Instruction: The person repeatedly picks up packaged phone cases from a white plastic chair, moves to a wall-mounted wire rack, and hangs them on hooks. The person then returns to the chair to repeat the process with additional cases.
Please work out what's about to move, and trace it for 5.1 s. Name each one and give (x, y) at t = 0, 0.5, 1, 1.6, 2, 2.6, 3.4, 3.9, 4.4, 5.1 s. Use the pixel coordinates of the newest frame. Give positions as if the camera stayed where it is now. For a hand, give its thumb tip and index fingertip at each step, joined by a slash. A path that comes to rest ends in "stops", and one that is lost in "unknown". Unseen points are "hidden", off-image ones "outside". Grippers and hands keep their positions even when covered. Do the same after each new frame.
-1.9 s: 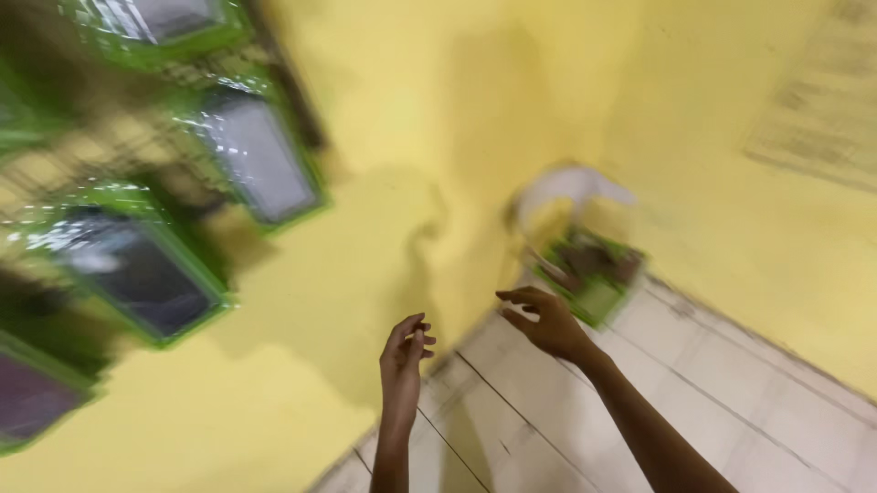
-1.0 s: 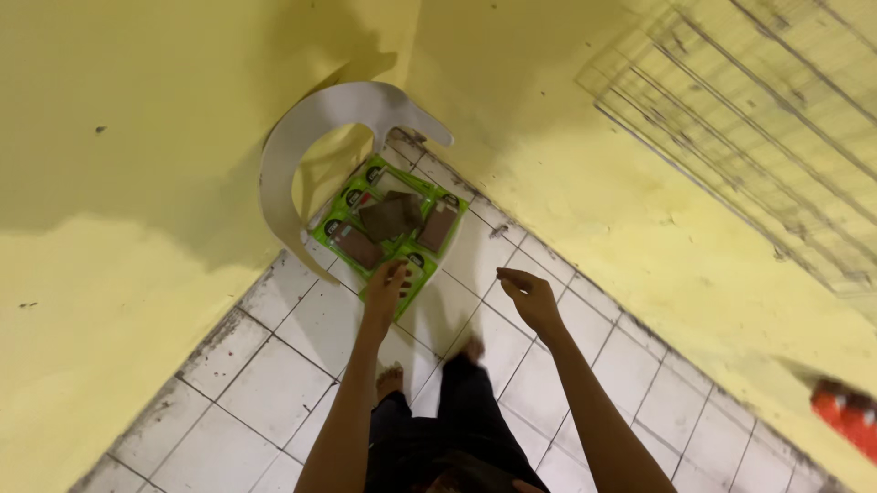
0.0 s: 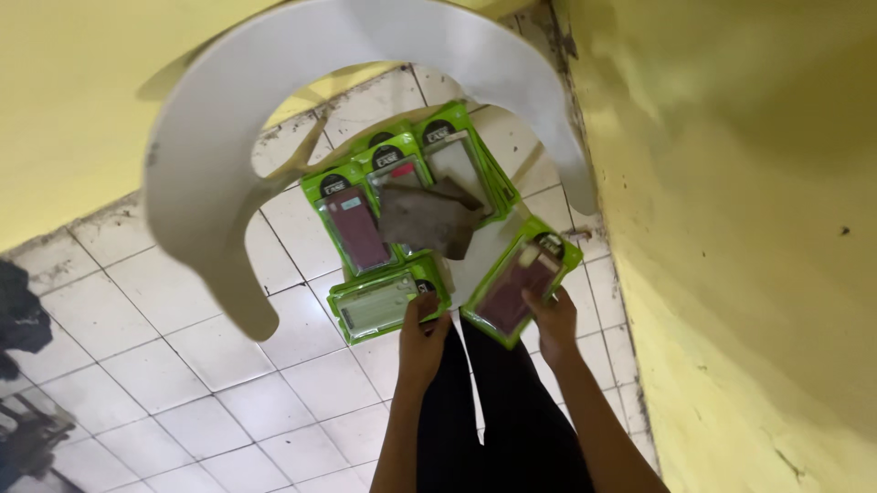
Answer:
maroon phone case in green package, white label: (522, 283) (389, 364) (350, 459) outside outside outside outside outside (354, 337) (339, 429)
gray-brown wiping cloth: (428, 216) (424, 210) outside outside hidden outside hidden outside (461, 253) (403, 287)
left hand: (448, 316)/(433, 294) (375, 386)/(364, 365) outside/(314, 424) outside outside outside outside outside/(227, 440) (348, 357)/(323, 336) (320, 440)/(312, 421)
right hand: (520, 294)/(529, 281) (454, 215)/(482, 208) outside outside outside outside unknown

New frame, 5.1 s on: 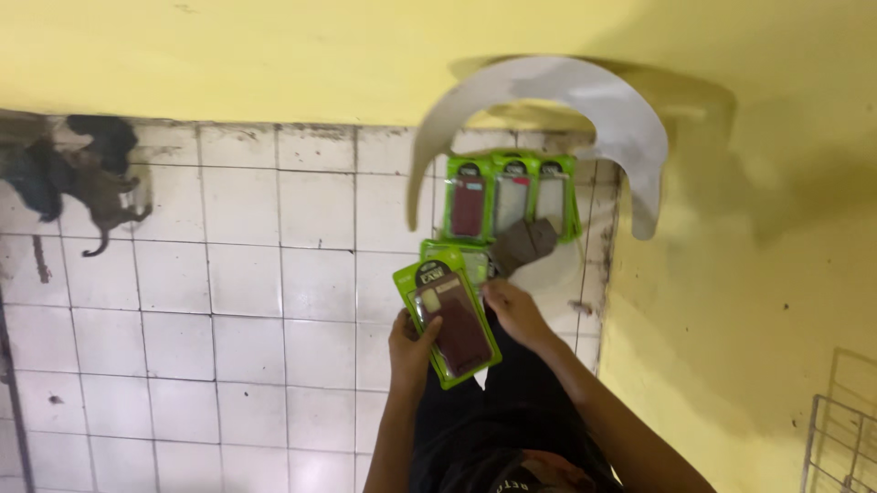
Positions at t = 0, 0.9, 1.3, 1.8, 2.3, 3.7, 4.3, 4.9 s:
maroon phone case in green package, white label: (451, 318) (68, 436) outside hidden hidden hidden hidden hidden
left hand: (439, 317)/(429, 306) (36, 463)/(36, 451) outside unknown
right hand: (488, 291)/(486, 289) (117, 455)/(123, 433) outside unknown

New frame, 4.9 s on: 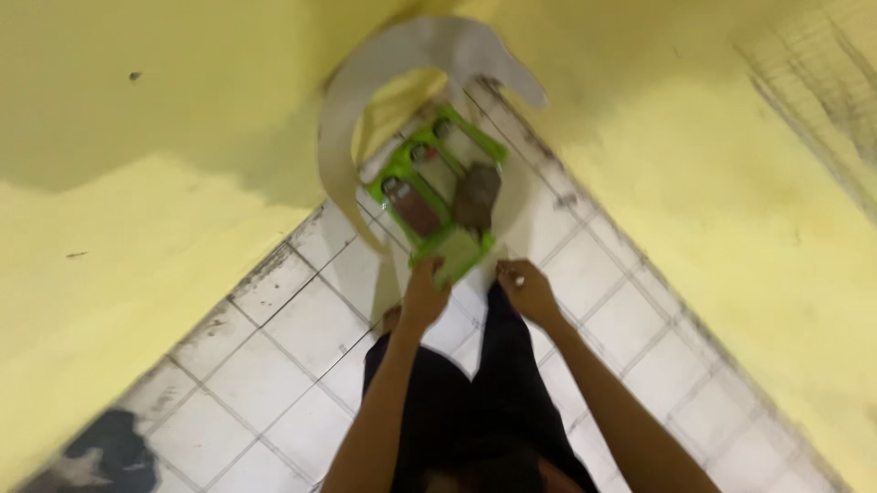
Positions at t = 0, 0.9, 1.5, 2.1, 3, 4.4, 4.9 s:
pale green phone case in green package: (451, 255) (446, 237) (450, 346) outside outside (395, 414) (451, 287)
gray-brown wiping cloth: (476, 196) (479, 186) (462, 337) outside outside outside (489, 221)
left hand: (450, 285)/(440, 258) (449, 261)/(435, 228) (430, 370)/(456, 330) outside outside (361, 434)/(395, 384) (419, 293)/(444, 277)
right hand: (500, 272)/(501, 256) (494, 207)/(492, 203) (433, 404)/(428, 327) outside outside outside (486, 216)/(498, 215)

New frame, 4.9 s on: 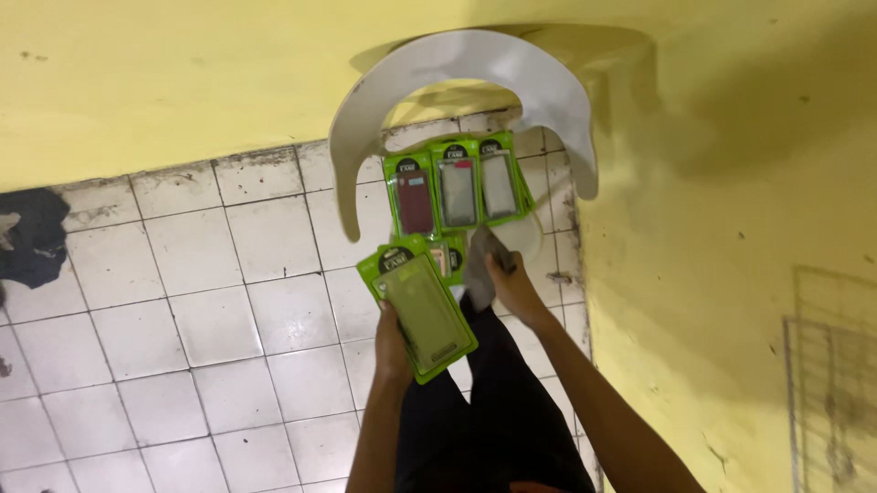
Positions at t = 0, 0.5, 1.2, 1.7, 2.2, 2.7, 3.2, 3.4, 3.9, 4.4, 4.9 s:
pale green phone case in green package: (418, 310) (427, 306) (277, 408) outside outside hidden hidden hidden hidden hidden hidden
gray-brown wiping cloth: (484, 266) (462, 201) (456, 191) stops
left hand: (384, 302)/(415, 295) (397, 296)/(420, 292) (236, 419)/(275, 383) outside outside unknown
right hand: (483, 256)/(494, 258) (458, 209)/(468, 196) (307, 384)/(321, 378) outside/(57, 482) outside unknown

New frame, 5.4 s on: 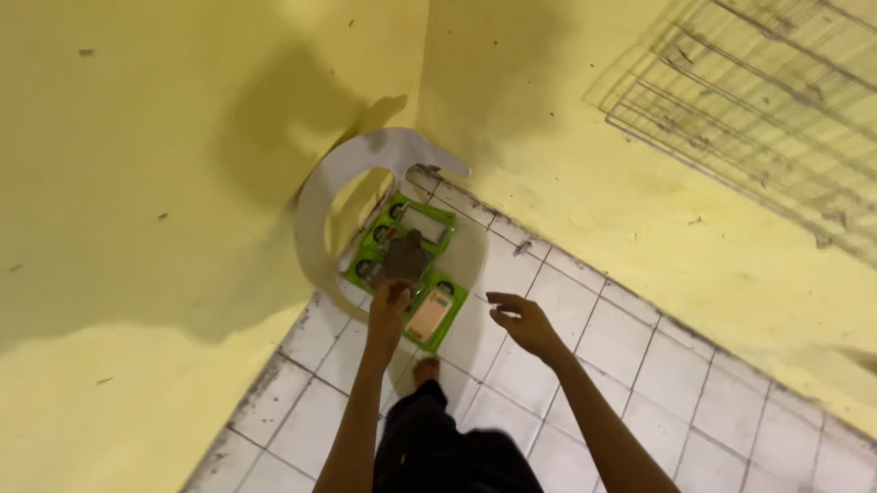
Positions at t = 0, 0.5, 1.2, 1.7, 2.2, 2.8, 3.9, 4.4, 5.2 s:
maroon phone case in green package, blue label: (373, 274) (373, 274) (405, 270) (402, 262) (460, 274) (428, 262) (374, 273) (444, 268) (457, 291)
gray-brown wiping cloth: (404, 257) (437, 242) (463, 261) (505, 260) (442, 254) (436, 299) (465, 263) (466, 229) (413, 215)
left hand: (405, 292)/(405, 285) (426, 276)/(401, 274) (415, 282)/(395, 284) (399, 273)/(394, 275) (431, 281)/(423, 260) (381, 286)/(421, 262) (339, 299)/(324, 282) (385, 280)/(418, 243) (396, 281)/(404, 238)
right hand: (493, 311)/(490, 295) (447, 242)/(442, 214) (461, 248)/(462, 242) (505, 251)/(503, 249) (455, 270)/(430, 242) (460, 348)/(426, 319) (479, 277)/(472, 264) (478, 282)/(450, 246) (421, 290)/(393, 227)

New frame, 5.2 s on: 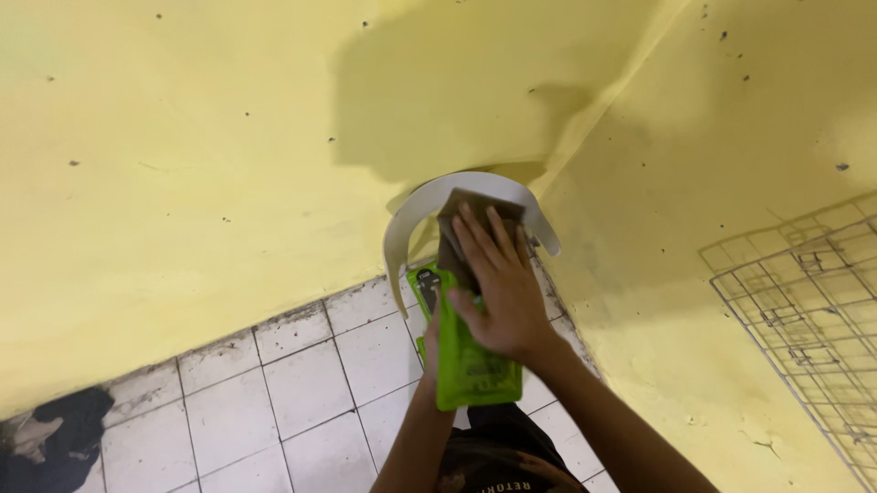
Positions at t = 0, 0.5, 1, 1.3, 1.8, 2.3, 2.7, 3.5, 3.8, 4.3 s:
maroon phone case in green package, blue label: (478, 329) (403, 277) (444, 319) (454, 337) (429, 386) outside outside hidden hidden hidden
gray-brown wiping cloth: (480, 236) (454, 336) (516, 321) (486, 301) (487, 304) (487, 304) hidden hidden hidden hidden
left hand: (432, 283)/(460, 251) (382, 272)/(387, 250) (431, 313)/(427, 308) (445, 331)/(441, 330) (417, 382)/(410, 379) outside/(266, 489) outside unknown
right hand: (450, 300)/(458, 232) (449, 366)/(446, 307) (517, 308)/(517, 305) (497, 291)/(495, 289) (500, 334)/(501, 330) (320, 466)/(315, 458) outside outside unknown

